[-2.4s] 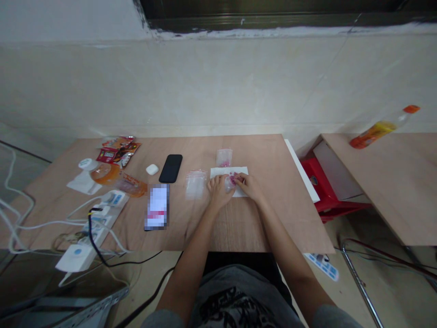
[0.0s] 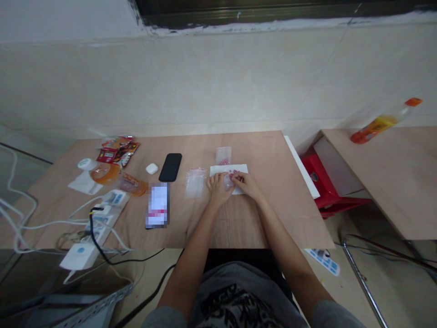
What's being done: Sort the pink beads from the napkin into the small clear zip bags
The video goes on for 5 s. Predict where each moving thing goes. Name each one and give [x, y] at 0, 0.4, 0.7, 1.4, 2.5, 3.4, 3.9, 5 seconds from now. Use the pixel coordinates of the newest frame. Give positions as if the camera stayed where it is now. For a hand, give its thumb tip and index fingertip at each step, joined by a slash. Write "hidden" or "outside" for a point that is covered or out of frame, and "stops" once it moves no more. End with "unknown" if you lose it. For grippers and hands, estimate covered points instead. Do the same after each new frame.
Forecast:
small clear zip bag: [228, 181] [228, 182] [228, 182] [228, 182] [217, 183] [221, 171] [234, 181] [232, 180]
left hand: [233, 184]/[227, 174] [232, 185]/[227, 174] [232, 185]/[227, 174] [233, 185]/[228, 174] [211, 167]/[222, 166] [227, 170]/[227, 168] [240, 186]/[234, 173] [239, 183]/[231, 174]
right hand: [232, 178]/[232, 181] [233, 177]/[232, 177] [233, 177]/[232, 178] [232, 178]/[230, 181] [242, 178]/[242, 177] [243, 176]/[243, 177] stops

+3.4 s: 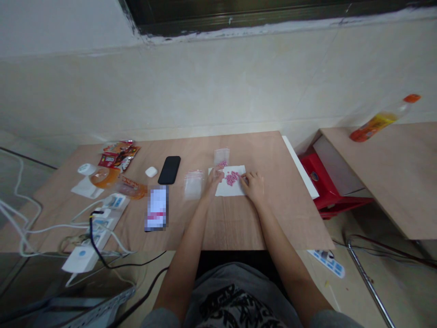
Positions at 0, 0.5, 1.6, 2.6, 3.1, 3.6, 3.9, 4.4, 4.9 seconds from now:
small clear zip bag: [218, 173] [231, 183] stops
left hand: [223, 172]/[224, 169] [238, 187]/[231, 174] [237, 184]/[229, 175] [236, 185]/[229, 175] [236, 185]/[229, 175] [235, 185]/[229, 175] [235, 185]/[229, 175] [234, 185]/[229, 175] [238, 191]/[228, 175]
right hand: [241, 177]/[241, 178] [238, 178]/[238, 179] [239, 175]/[240, 176] [234, 179]/[232, 181] [238, 179]/[239, 179] [238, 179]/[238, 179] [237, 178]/[237, 180] [233, 179]/[232, 183] [236, 185]/[236, 187]

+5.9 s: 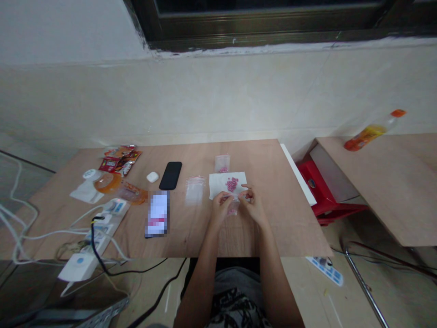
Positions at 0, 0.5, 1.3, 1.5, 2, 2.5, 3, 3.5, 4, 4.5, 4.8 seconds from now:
small clear zip bag: [234, 204] [231, 204] [234, 203] [234, 203] [237, 195] [232, 186] [222, 160] stops
small clear zip bag: hidden hidden hidden hidden hidden [193, 183] [193, 183] [193, 183] [195, 183] [197, 182] [202, 181]
left hand: [234, 196]/[232, 198] [228, 193]/[231, 197] [233, 194]/[230, 198] [236, 196]/[234, 198] [236, 194]/[238, 195] [225, 180]/[229, 182] [217, 147]/[220, 152] [220, 151]/[217, 149] [198, 188]/[180, 185] [206, 181]/[189, 179] [209, 184]/[195, 177]
right hand: [239, 196]/[242, 187] [240, 195]/[243, 185] [236, 194]/[238, 185] [235, 195]/[236, 185] [240, 193]/[241, 185] [244, 192]/[245, 185] [242, 195]/[240, 195] [242, 195]/[241, 196] [241, 196]/[239, 197] [241, 196]/[240, 196] [243, 194]/[240, 193]

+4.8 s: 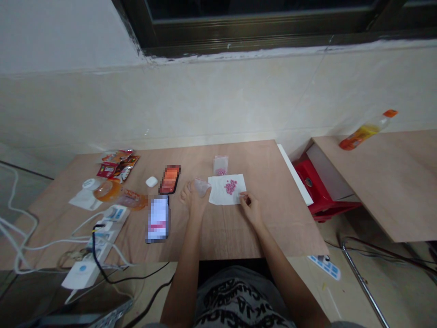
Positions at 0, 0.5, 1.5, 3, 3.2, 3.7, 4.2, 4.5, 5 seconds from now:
small clear zip bag: [201, 187] [226, 193] stops
left hand: [208, 189]/[193, 181] [230, 195]/[218, 185] [231, 196]/[224, 187] [235, 203]/[226, 187] [234, 201]/[226, 186] [230, 201]/[225, 188] [230, 200]/[222, 186] [230, 200]/[223, 185] [231, 202]/[227, 187]
right hand: [241, 197]/[239, 195] [235, 190]/[235, 190] [235, 189]/[235, 190] [230, 194]/[230, 195] [230, 192]/[230, 194] [231, 191]/[231, 191] [231, 194]/[232, 194] [232, 194]/[233, 194] [230, 194]/[230, 196]

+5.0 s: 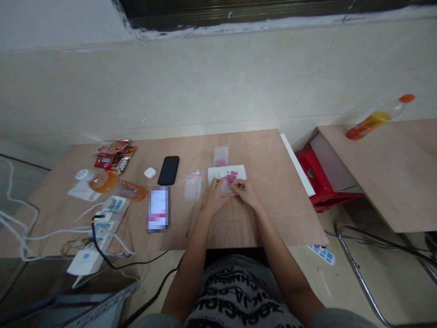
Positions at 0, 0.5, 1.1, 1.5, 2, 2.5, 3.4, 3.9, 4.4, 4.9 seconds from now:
right hand: [230, 186]/[230, 188] [229, 186]/[228, 187] [230, 185]/[230, 184] [232, 182]/[232, 183] [237, 173]/[238, 174] [236, 173]/[237, 175] [237, 178]/[236, 177] [237, 172]/[236, 171] [235, 175]/[235, 177] [233, 181]/[233, 181]

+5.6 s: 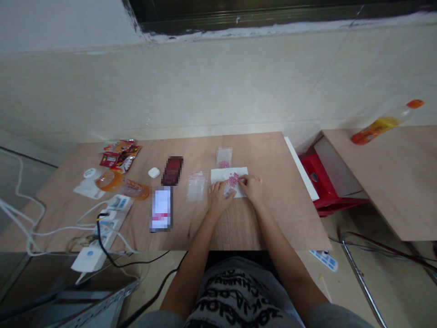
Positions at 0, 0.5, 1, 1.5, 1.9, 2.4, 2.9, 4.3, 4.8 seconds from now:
right hand: [239, 179]/[239, 179] [240, 179]/[239, 180] [234, 185]/[234, 186] [242, 183]/[240, 181] [238, 181]/[237, 180] [239, 181]/[239, 182] [232, 184]/[232, 186] [237, 181]/[238, 182] [233, 186]/[232, 186]

